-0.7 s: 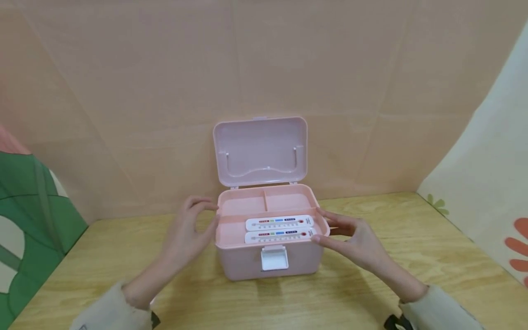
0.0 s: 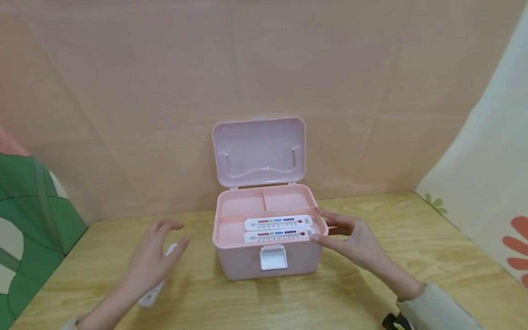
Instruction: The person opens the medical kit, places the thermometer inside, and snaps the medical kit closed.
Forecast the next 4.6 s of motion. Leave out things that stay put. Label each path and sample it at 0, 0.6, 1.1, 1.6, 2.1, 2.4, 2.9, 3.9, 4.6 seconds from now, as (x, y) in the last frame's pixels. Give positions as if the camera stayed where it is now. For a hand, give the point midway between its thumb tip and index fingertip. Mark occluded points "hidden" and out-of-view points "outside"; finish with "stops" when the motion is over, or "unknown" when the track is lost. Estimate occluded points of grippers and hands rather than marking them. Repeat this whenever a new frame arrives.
white thermometer case: (162, 274) (162, 274) (162, 274) (161, 270) (161, 270) (162, 271) (162, 271) (155, 257) (149, 235)
left hand: (195, 231) (175, 252) (169, 258) (170, 269) (170, 273) (170, 274) (170, 283) (161, 260) (153, 237)

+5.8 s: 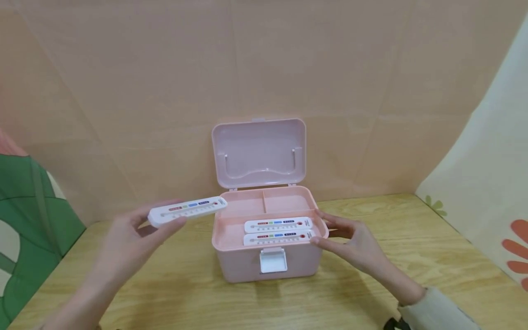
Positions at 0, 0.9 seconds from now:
white thermometer case: (188, 210) (237, 211)
left hand: (191, 210) (241, 212)

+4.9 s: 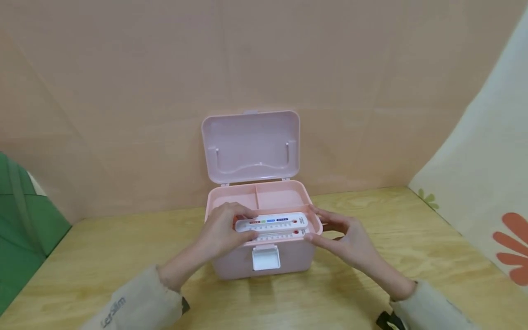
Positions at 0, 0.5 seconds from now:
left hand: (266, 227) (254, 214)

